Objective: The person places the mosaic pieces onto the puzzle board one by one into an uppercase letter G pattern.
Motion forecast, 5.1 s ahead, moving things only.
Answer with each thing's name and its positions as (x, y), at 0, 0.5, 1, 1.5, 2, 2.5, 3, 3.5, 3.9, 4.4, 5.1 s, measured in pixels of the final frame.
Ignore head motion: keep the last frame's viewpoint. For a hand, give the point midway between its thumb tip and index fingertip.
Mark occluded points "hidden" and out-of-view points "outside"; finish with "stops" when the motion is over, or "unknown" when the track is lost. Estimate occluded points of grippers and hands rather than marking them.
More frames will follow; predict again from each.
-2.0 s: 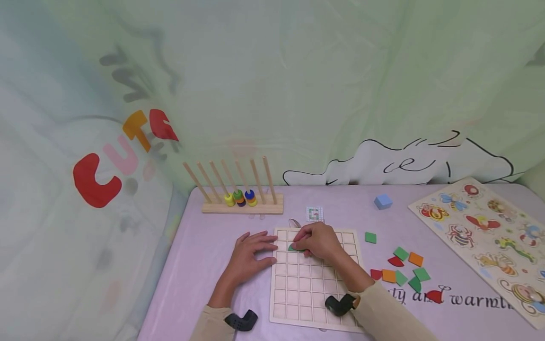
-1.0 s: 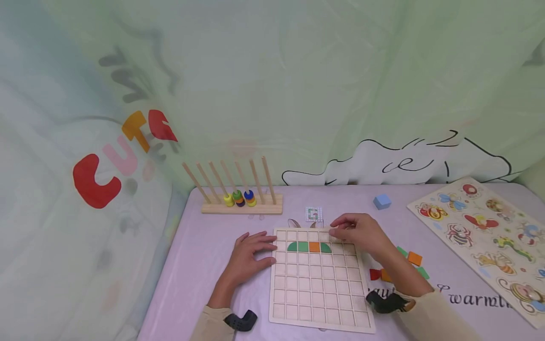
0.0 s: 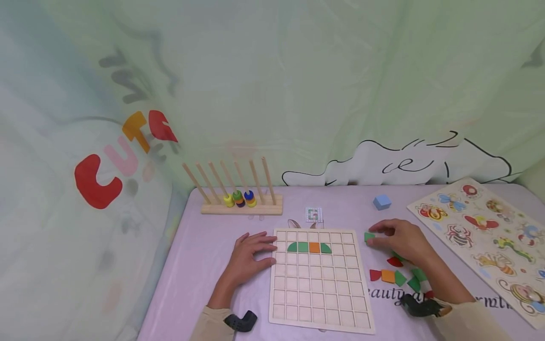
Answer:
green square tile: (370, 237) (369, 237) (370, 236) (363, 232) (334, 236) (305, 244) (291, 253) (291, 258) stops
right hand: (380, 237) (380, 239) (380, 238) (371, 235) (344, 238) (315, 242) (305, 250) (305, 254) stops

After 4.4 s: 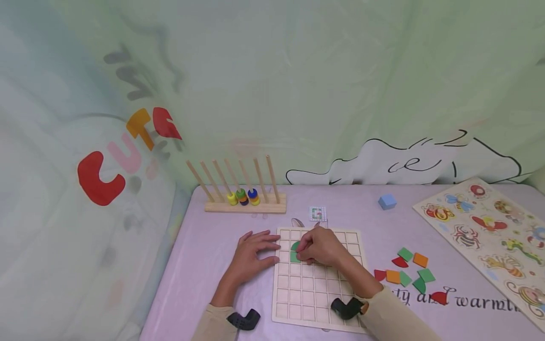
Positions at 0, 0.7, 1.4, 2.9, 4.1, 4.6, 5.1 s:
orange square tile: (420, 260) (420, 260) (420, 260) (419, 258) (393, 250) (347, 255) (311, 259)
right hand: (310, 255) (312, 255) (343, 254) (426, 255) (404, 250) (357, 252) (325, 257)

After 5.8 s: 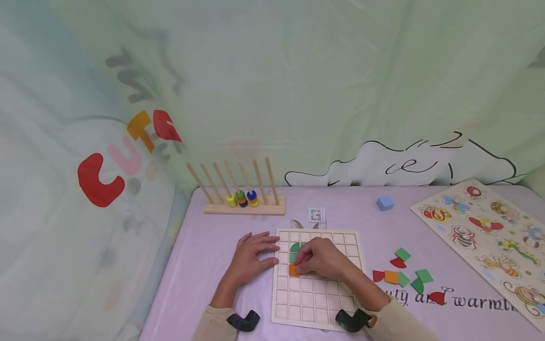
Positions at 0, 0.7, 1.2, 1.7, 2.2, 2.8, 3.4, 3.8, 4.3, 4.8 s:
green square tile: (402, 254) (402, 254) (402, 254) (402, 254) (402, 254) (402, 254) (401, 252) (402, 252) (393, 248) (352, 252)
right hand: (309, 268) (309, 267) (310, 267) (328, 258) (378, 244) (409, 250) (410, 252) (411, 253) (399, 248) (360, 253)

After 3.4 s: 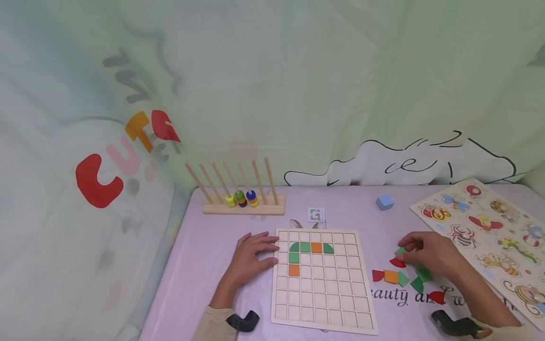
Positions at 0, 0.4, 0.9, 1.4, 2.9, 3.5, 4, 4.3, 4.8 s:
green square tile: (400, 252) (401, 251) (392, 248) (351, 252) (293, 284) stops
right hand: (410, 251) (410, 252) (398, 248) (360, 252) (307, 281) stops

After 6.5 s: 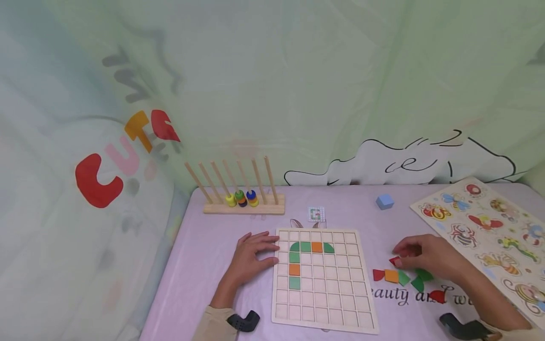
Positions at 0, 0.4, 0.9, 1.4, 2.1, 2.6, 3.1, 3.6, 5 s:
red quarter-circle tile: (396, 262) (396, 261) (397, 262) (397, 258) (346, 259) (315, 271) (299, 284) (296, 294) (295, 297)
right hand: (404, 257) (407, 260) (409, 261) (405, 257) (358, 258) (330, 269) (314, 282) (311, 290) (312, 293)

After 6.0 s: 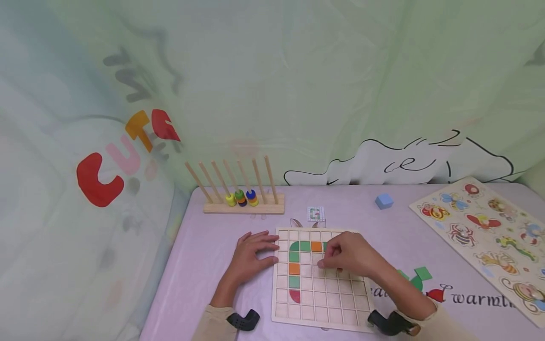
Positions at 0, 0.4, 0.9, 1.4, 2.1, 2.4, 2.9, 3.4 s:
green square tile: (403, 275) (403, 275) (403, 275) (402, 277) (402, 273) (402, 272) (396, 264) (375, 260)
right hand: (335, 264) (369, 249) (401, 255) (409, 268) (410, 270) (410, 268) (409, 262) (387, 259)

